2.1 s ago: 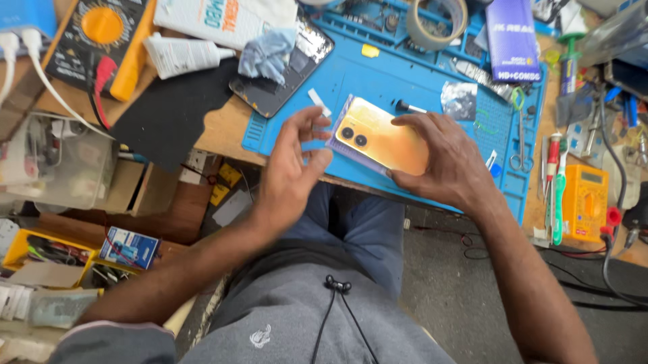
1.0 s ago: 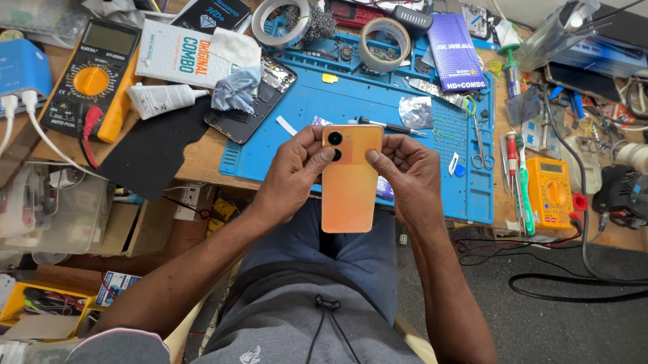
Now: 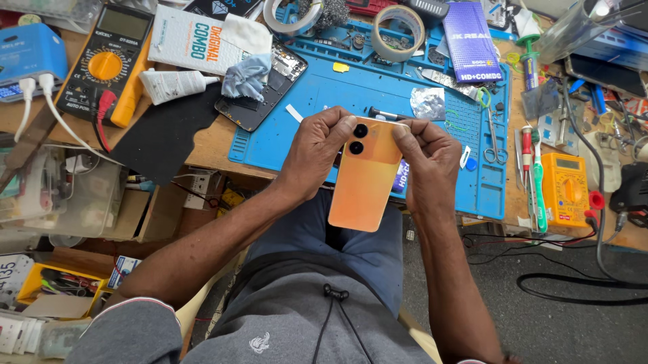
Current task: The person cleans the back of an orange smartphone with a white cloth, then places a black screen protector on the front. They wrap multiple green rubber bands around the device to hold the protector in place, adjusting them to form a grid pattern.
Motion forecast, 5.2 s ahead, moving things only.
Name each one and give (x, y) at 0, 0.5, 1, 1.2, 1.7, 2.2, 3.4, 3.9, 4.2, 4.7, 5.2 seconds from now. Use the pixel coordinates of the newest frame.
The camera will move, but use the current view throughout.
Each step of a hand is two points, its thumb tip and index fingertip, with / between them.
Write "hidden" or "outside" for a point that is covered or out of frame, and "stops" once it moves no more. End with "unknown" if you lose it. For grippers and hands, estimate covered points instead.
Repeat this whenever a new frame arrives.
orange smartphone: (364, 174) (371, 172) (376, 138) (381, 130) (374, 109) (380, 108) (204, 104) (236, 120) (292, 129) (323, 121) (367, 83)
crumpled light blue cloth: (246, 77) (246, 77) (246, 77) (246, 77) (246, 77) (246, 77) (317, 45) (358, 87) stops
white cleaning cloth: (526, 22) (526, 22) (526, 22) (526, 22) (526, 22) (526, 22) (526, 22) (526, 22) (526, 22) outside (465, 83)
left hand: (355, 116)/(361, 136) (368, 136)/(374, 131) (361, 98)/(375, 88) (356, 121)/(367, 105) (351, 137)/(360, 122) (358, 157)/(363, 141) (200, 116)/(189, 92) (246, 136)/(226, 102) (302, 141)/(291, 116) (333, 134)/(326, 97) (371, 96)/(360, 69)
right hand: (400, 132)/(397, 128) (386, 138)/(392, 131) (385, 142)/(388, 128) (391, 139)/(391, 128) (381, 158)/(382, 140) (378, 165)/(385, 141) (315, 51)/(320, 35) (559, 2)/outside (607, 8)/outside outside (482, 89)/(493, 68)

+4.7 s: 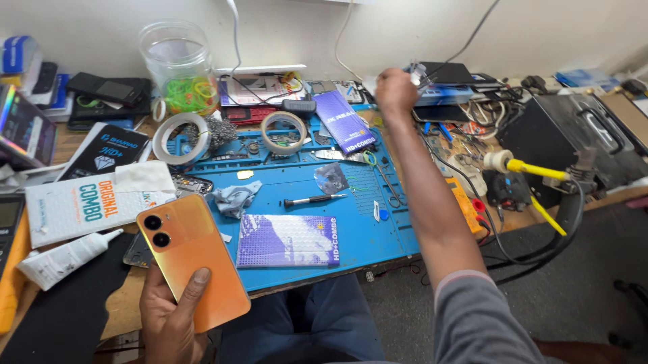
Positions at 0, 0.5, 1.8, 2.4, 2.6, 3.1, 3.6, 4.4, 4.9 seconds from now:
orange smartphone: (193, 263) (222, 213) (284, 263) (251, 242) (231, 241) (260, 264) (288, 278) (286, 290) (266, 267)
white cleaning cloth: (371, 84) (304, 179) (303, 210) (316, 244) (291, 271) (283, 234) (302, 211) (285, 229) (284, 274)
left hand: (207, 271)/(189, 239) (230, 223)/(212, 204) (286, 275)/(287, 242) (177, 232)/(213, 198) (233, 248)/(214, 227) (263, 261)/(253, 242) (290, 280)/(285, 246) (294, 290)/(286, 243) (271, 261)/(269, 235)
right hand: (379, 80)/(381, 80) (314, 183)/(314, 167) (304, 210)/(301, 209) (321, 244)/(314, 241) (295, 271)/(291, 270) (279, 239)/(279, 247) (298, 215)/(297, 212) (281, 237)/(291, 234) (278, 274)/(280, 229)

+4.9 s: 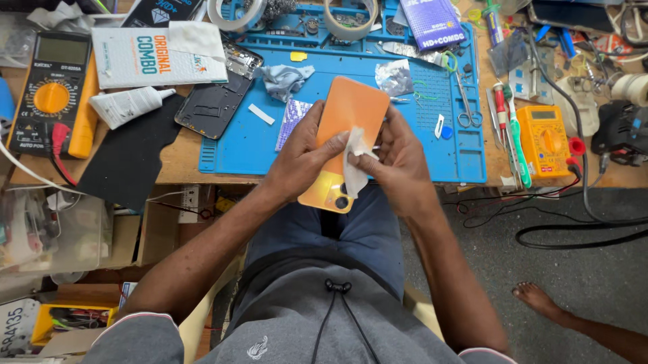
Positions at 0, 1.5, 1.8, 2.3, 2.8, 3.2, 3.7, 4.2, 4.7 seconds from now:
orange smartphone: (344, 144) (364, 105) (328, 123) (291, 116) (309, 89) (273, 109) (262, 94) (273, 86) (306, 93)
white cleaning cloth: (355, 162) (428, 107) (363, 154) (406, 57) stops
green rubber band: hidden hidden hidden hidden hidden hidden hidden outside (420, 83)
green rubber band: hidden hidden hidden hidden hidden hidden hidden (372, 0) (406, 95)
green rubber band: hidden hidden hidden hidden hidden hidden hidden outside (409, 84)
small red rubber band: hidden hidden hidden hidden hidden hidden hidden outside (393, 105)
left hand: (352, 137)/(353, 111) (304, 71)/(334, 51) (330, 131)/(310, 96) (261, 102)/(287, 72) (293, 82)/(298, 63) (254, 87)/(262, 76) (242, 77)/(249, 57) (259, 79)/(262, 65) (305, 66)/(297, 48)
right hand: (357, 151)/(369, 105) (435, 95)/(427, 100) (368, 153)/(369, 150) (429, 110)/(463, 46) (342, 128)/(337, 108) outside outside (415, 5)/outside (427, 89)/(427, 85)

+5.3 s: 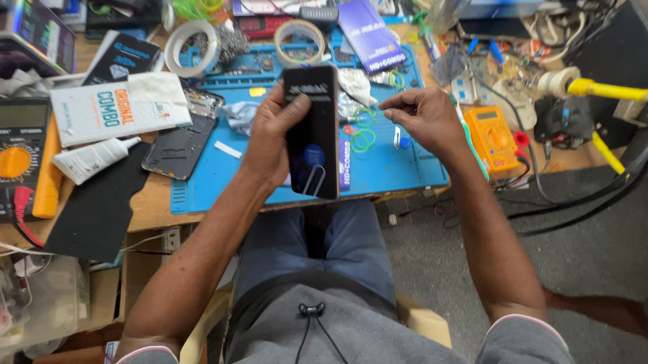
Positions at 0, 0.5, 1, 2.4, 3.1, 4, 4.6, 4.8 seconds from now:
orange smartphone: (311, 131) (322, 151) (346, 171) (349, 168) (356, 163) (299, 118) (225, 53) (212, 58)
green rubber band: (373, 109) (375, 118) (396, 112) (386, 143) (360, 151) (304, 133) (297, 168) (321, 178)
left hand: (309, 100)/(314, 84) (323, 115)/(330, 102) (352, 140)/(362, 133) (360, 141)/(352, 132) (368, 120)/(353, 131) (281, 69)/(287, 70) (220, 43)/(223, 40) (197, 60)/(215, 57)
right hand: (386, 116)/(383, 110) (379, 119)/(383, 118) (402, 105)/(403, 93) (383, 158)/(401, 129) (358, 153)/(370, 120) (319, 174)/(314, 182) (355, 273)/(351, 269) (422, 244)/(397, 231)

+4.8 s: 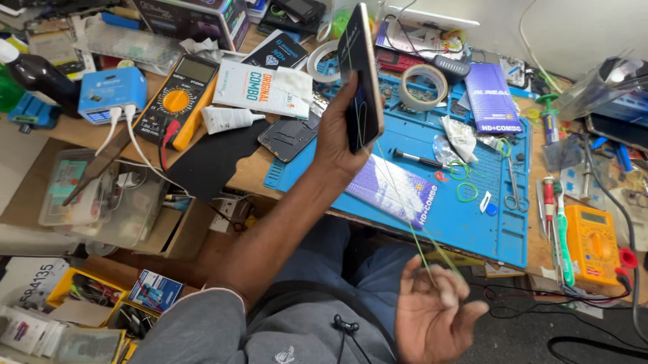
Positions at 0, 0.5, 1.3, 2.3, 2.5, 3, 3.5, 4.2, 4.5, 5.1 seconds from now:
orange smartphone: (360, 79) (415, 152) (405, 199) (378, 144) (369, 142) (410, 183) (416, 191) (389, 161) (387, 160) (335, 96)
green rubber band: (403, 207) (403, 177) (429, 195) (379, 145) (370, 142) (409, 182) (414, 193) (389, 164) (387, 161) (330, 97)
green rubber band: (467, 191) (467, 191) (467, 191) (467, 191) (467, 191) (493, 158) (454, 158) (402, 180) (399, 163) (379, 219)
left hand: (350, 77)/(362, 79) (413, 180)/(402, 142) (406, 208)/(400, 189) (379, 135)/(372, 116) (367, 136)/(364, 120) (422, 156)/(423, 149) (436, 176)/(447, 143) (397, 114)/(400, 102) (395, 118)/(396, 102) (348, 96)/(342, 86)
right hand: (487, 310)/(462, 287) (529, 227)/(426, 200) (454, 204)/(454, 175) (408, 200)/(421, 191) (466, 189)/(473, 181) (497, 168)/(503, 165) (463, 166)/(467, 161) (406, 245)/(408, 239) (404, 221)/(400, 218) (402, 336)/(408, 327)

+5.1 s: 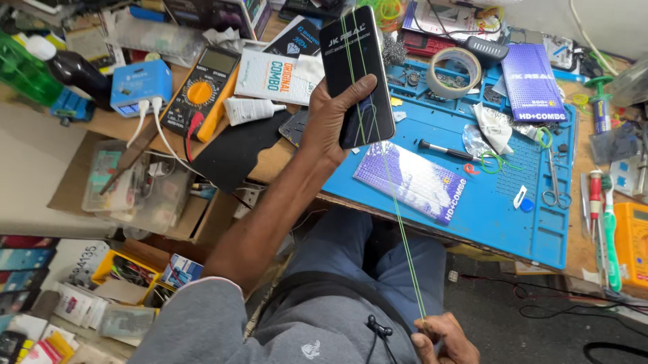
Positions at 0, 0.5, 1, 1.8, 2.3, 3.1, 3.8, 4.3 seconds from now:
orange smartphone: (357, 78) (368, 98) (412, 190) (366, 144) (412, 174) (402, 163) (404, 145) (354, 78)
green rubber band: (352, 79) (361, 98) (410, 191) (367, 143) (409, 175) (404, 167) (403, 145) (351, 75)
green rubber band: (397, 207) (407, 217) (465, 207) (377, 142) (396, 177) (392, 169) (391, 146) (341, 78)
green rubber band: (490, 163) (490, 163) (490, 163) (492, 159) (483, 141) (445, 157) (417, 154) (399, 225)
left hand: (372, 78)/(365, 67) (371, 103)/(378, 96) (403, 209)/(417, 177) (337, 130)/(383, 119) (429, 156)/(424, 138) (425, 138)/(425, 115) (423, 154)/(417, 139) (370, 87)/(368, 77)
right hand: (415, 324)/(421, 316) (541, 273)/(450, 209) (629, 231)/(463, 180) (486, 174)/(493, 169) (499, 150)/(499, 144) (451, 188)/(455, 185) (408, 209)/(406, 203) (422, 323)/(414, 311)

